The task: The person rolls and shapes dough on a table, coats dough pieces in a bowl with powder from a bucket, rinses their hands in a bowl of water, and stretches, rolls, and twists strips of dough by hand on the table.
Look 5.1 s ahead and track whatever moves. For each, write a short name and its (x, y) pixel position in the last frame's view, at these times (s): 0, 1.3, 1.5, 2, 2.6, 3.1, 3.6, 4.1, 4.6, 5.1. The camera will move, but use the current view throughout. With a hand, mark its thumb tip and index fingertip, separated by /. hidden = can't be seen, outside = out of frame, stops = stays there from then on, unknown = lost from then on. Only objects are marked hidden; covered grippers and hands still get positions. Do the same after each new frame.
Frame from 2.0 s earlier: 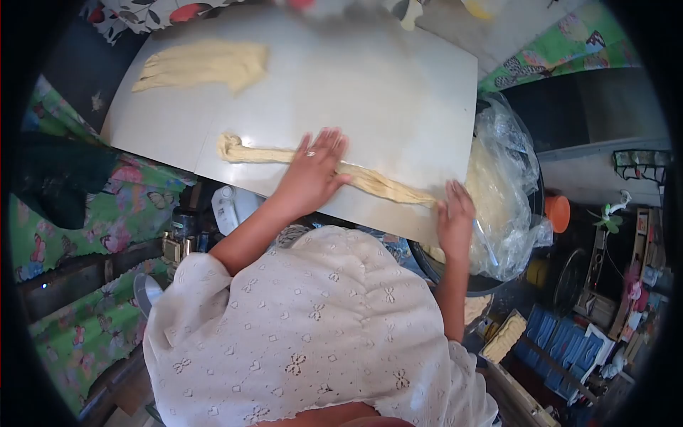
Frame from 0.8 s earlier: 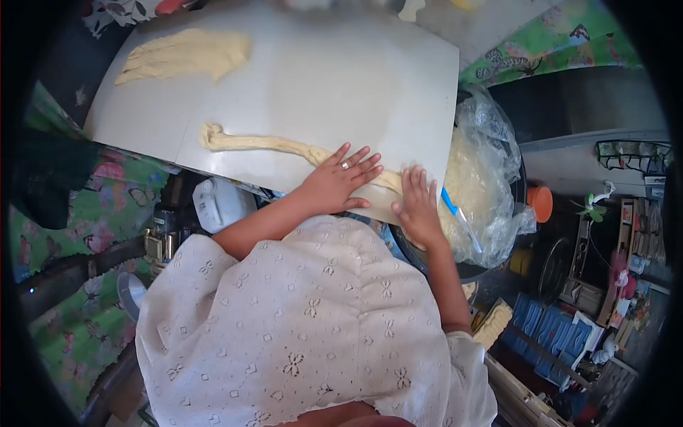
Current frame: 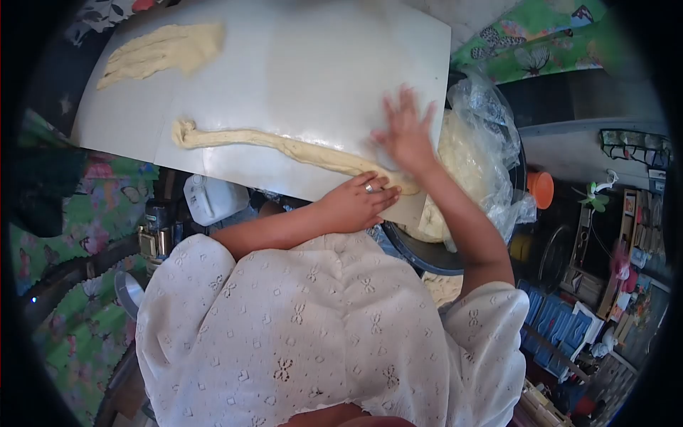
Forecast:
long narrow strip of dough: (304, 152) (281, 139) (276, 137) (270, 137) (269, 135) (265, 139) (255, 141) (230, 143) (226, 144) (207, 144)
left hand: (379, 221)/(395, 197) (348, 199)/(344, 165) (347, 198)/(342, 166) (311, 178)/(297, 147) (292, 171)/(280, 144) (275, 175)/(266, 154) (250, 170)/(239, 146) (195, 139)/(190, 131) (178, 142)/(176, 130) (182, 153)/(171, 144)

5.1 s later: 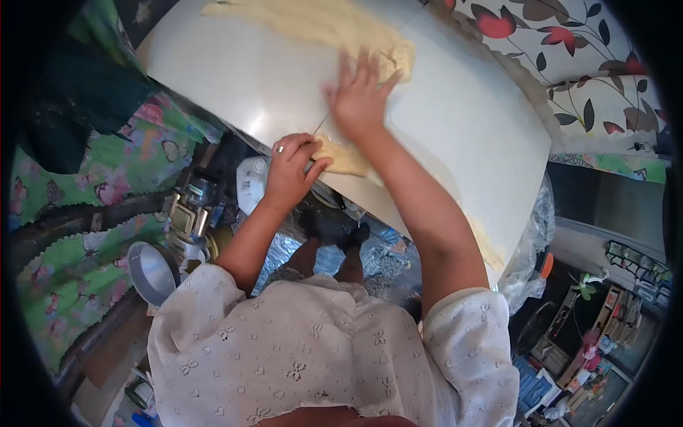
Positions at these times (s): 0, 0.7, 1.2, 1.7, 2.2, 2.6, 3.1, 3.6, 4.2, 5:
long narrow strip of dough: (371, 174) (382, 176) (392, 181) (405, 184) (424, 189) (438, 208) (447, 214) (452, 213) (447, 211) (446, 212)
left hand: (328, 165)/(317, 146) (333, 162)/(327, 145) (347, 174)/(347, 159) (349, 176)/(348, 160) (444, 249)/(456, 225) (472, 273)/(481, 256) (491, 271)/(498, 261) (490, 262)/(490, 257) (487, 263)/(488, 260) (477, 255)/(481, 247)
right hand: (319, 94)/(329, 59) (321, 83)/(334, 47) (344, 107)/(353, 70) (367, 105)/(381, 70) (515, 253)/(530, 249) (500, 221)/(518, 204) (511, 248)/(512, 234) (498, 249)/(499, 245) (493, 264)/(494, 254) (499, 244)/(499, 237)

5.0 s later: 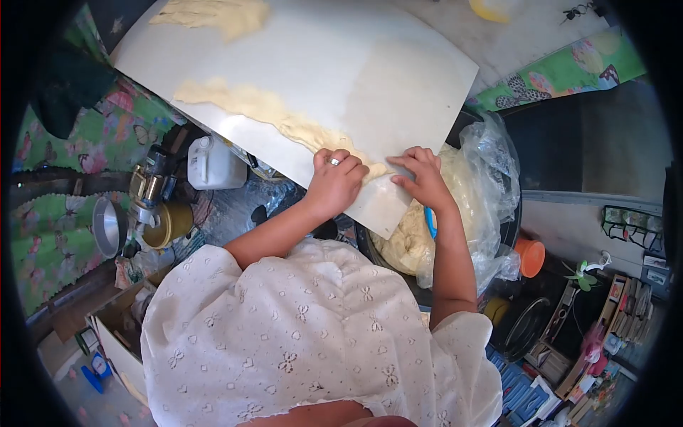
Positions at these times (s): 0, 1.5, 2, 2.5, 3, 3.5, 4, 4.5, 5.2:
long narrow strip of dough: (299, 128) (283, 121) (273, 113) (274, 108) (293, 119) (283, 124) (280, 115) (276, 101) (267, 102)
left hand: (361, 185)/(363, 173) (336, 162)/(336, 146) (323, 154)/(324, 140) (313, 139)/(313, 123) (297, 114)/(288, 104) (288, 150)/(289, 133) (279, 121)/(277, 107) (275, 106)/(270, 90) (261, 117)/(259, 97)
right hand: (396, 172)/(396, 164) (358, 156)/(356, 140) (340, 155)/(337, 134) (332, 141)/(326, 122) (333, 111)/(341, 89) (316, 142)/(314, 119) (307, 111)/(303, 94) (293, 105)/(285, 80) (282, 107)/(281, 87)

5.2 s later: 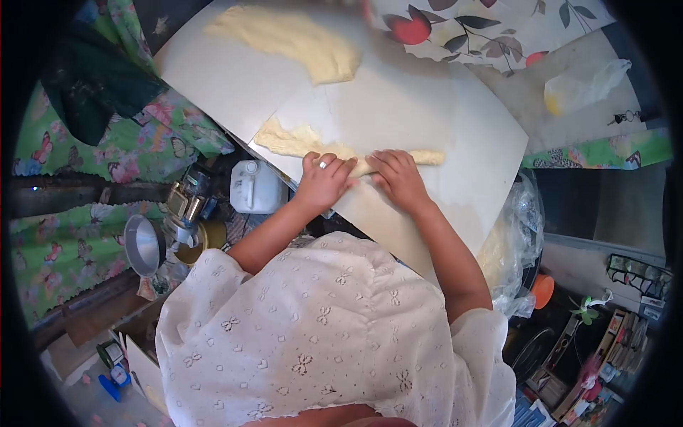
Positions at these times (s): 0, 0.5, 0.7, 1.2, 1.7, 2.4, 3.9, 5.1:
long narrow strip of dough: (360, 165) (348, 154) (347, 155) (337, 147) (331, 157) (319, 142) (322, 128) (337, 145)
left hand: (353, 180)/(353, 160) (328, 155)/(327, 143) (333, 172)/(331, 155) (316, 145)/(314, 139) (307, 173)/(300, 157) (289, 160)/(283, 155) (274, 162)/(271, 139) (280, 180)/(302, 153)
right hand: (374, 173)/(374, 152) (365, 135)/(368, 126) (361, 160)/(359, 148) (350, 137)/(349, 122) (345, 158)/(341, 142) (323, 145)/(324, 132) (305, 142)/(305, 130) (338, 164)/(353, 137)

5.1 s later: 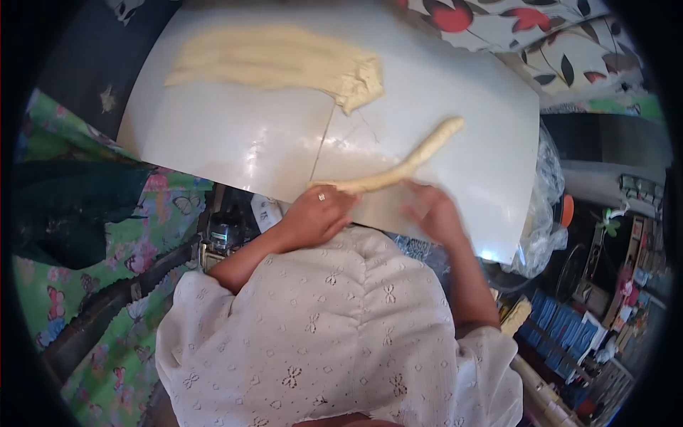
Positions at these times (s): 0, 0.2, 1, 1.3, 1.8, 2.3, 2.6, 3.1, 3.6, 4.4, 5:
long narrow strip of dough: (397, 174) (394, 168) (429, 177) (438, 135) (420, 195) (434, 162) (420, 191) (467, 309) hidden hidden hidden
left hand: (351, 228)/(363, 194) (377, 185)/(376, 151) (374, 169)/(388, 138) (429, 110)/(426, 76) (354, 218)/(364, 179) (391, 166)/(393, 129) (394, 199)/(401, 163) (440, 324)/(462, 300) (455, 326)/(463, 302) (264, 139)/(233, 121) (260, 229)/(288, 192)
right hand: (404, 193)/(410, 161) (438, 116)/(449, 104) (463, 209)/(482, 193) (468, 120)/(487, 109) (419, 256)/(448, 236) (472, 181)/(487, 167) (437, 237)/(463, 211) (467, 322)/(471, 310) (544, 343)/(548, 341) (391, 190)/(409, 152) (275, 256)/(247, 216)

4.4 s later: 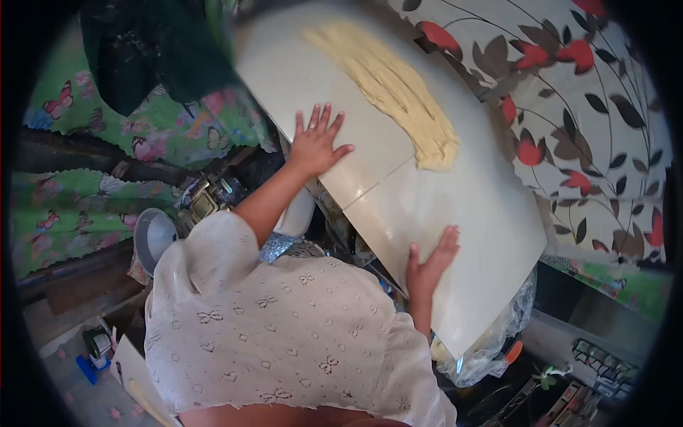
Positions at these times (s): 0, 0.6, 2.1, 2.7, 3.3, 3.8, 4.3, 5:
small green plastic tub: (98, 344) (98, 344) (91, 298) (252, 254) (258, 243) (235, 247) (183, 270) (92, 319)
left hand: (346, 140)/(334, 109) (309, 201)/(345, 191) (84, 313)/(80, 309) (223, 257)/(221, 241) (234, 245)/(230, 226) (212, 247)/(208, 232) (163, 279)/(158, 266) (87, 333)/(84, 330)
right hand: (411, 244)/(443, 225) (305, 230)/(305, 184) (154, 304)/(143, 283) (242, 257)/(243, 242) (261, 245)/(258, 233) (215, 250)/(210, 235) (184, 292)/(176, 285) (129, 245)/(120, 246)

